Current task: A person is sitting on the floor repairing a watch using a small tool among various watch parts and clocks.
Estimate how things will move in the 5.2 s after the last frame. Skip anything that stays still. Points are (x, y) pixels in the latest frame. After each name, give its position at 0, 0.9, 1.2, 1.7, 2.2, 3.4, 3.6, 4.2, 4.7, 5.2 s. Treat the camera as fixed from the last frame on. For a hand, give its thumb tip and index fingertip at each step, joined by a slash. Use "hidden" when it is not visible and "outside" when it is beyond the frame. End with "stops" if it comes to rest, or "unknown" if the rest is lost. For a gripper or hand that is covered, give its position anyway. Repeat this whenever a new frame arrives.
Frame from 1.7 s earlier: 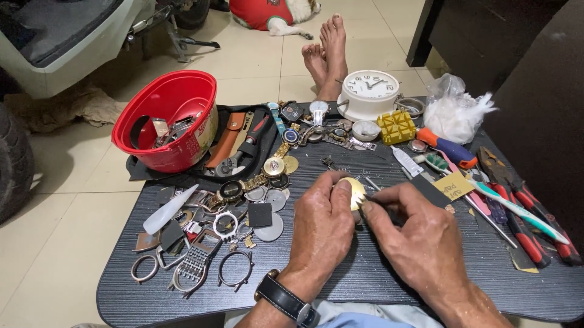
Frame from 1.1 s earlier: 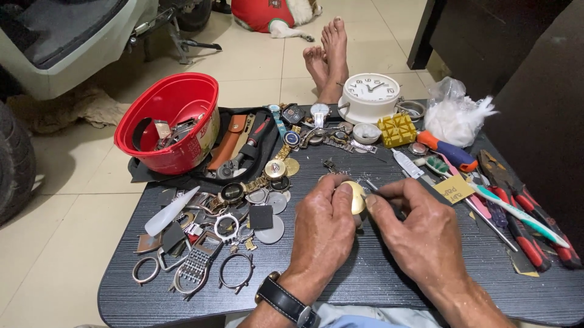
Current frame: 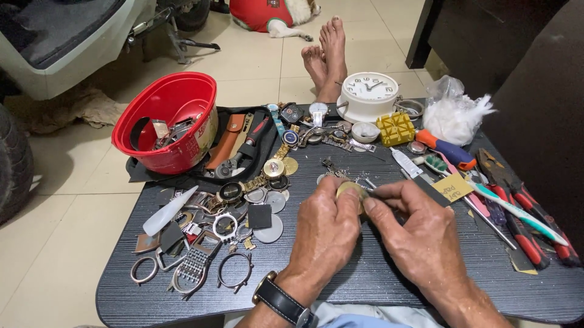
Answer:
small dark folded sandpaper piece: (371, 194) (379, 193) (376, 191) (376, 191) (385, 188) (369, 193) (369, 198) stops
left hand: (350, 194)/(357, 194) (353, 191)/(360, 203) (348, 189)/(356, 201) (346, 190)/(351, 209) (340, 183)/(350, 186) (345, 189)/(352, 203) (347, 189)/(351, 206) (348, 190)/(353, 206) (351, 190)/(360, 203) (352, 190)/(359, 206)
right hand: (371, 211)/(377, 199) (376, 206)/(381, 194) (372, 207)/(376, 193) (371, 203)/(375, 200) (380, 199)/(386, 198) (367, 206)/(372, 204) (366, 211)/(371, 207) stops

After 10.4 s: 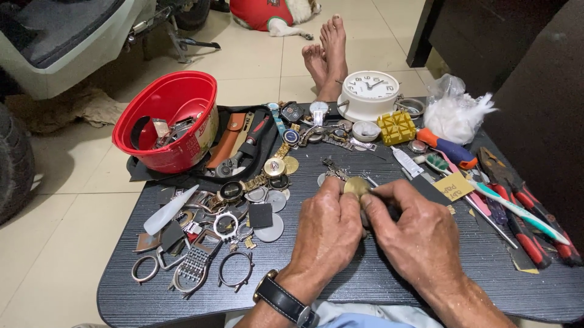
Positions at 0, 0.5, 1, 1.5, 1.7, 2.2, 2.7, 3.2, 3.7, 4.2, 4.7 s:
left hand: (350, 197)/(355, 204) (351, 196)/(357, 203) (350, 196)/(354, 205) (350, 195)/(354, 204) (350, 195)/(353, 206) (348, 194)/(351, 208) (348, 195)/(354, 204) (352, 191)/(361, 195) (355, 189)/(367, 201) stops

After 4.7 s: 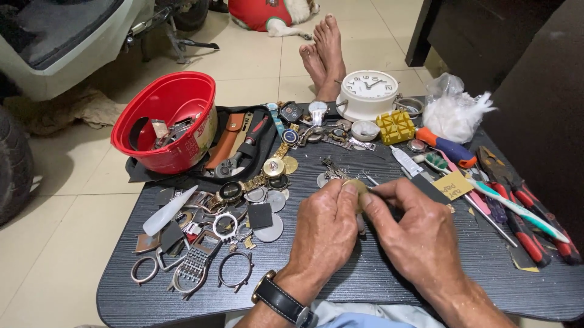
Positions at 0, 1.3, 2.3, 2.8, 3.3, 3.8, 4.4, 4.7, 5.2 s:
left hand: (353, 190)/(365, 196) (351, 196)/(362, 201) (349, 197)/(358, 204) (350, 197)/(359, 204) (348, 196)/(359, 204) (351, 195)/(362, 197) (349, 197)/(362, 201) stops

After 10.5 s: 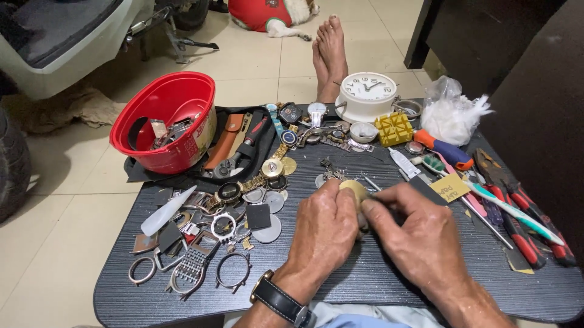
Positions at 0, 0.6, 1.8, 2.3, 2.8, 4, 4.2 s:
small dark folded sandpaper piece: (371, 198) (369, 200) (363, 206) (363, 207) (365, 206) stops

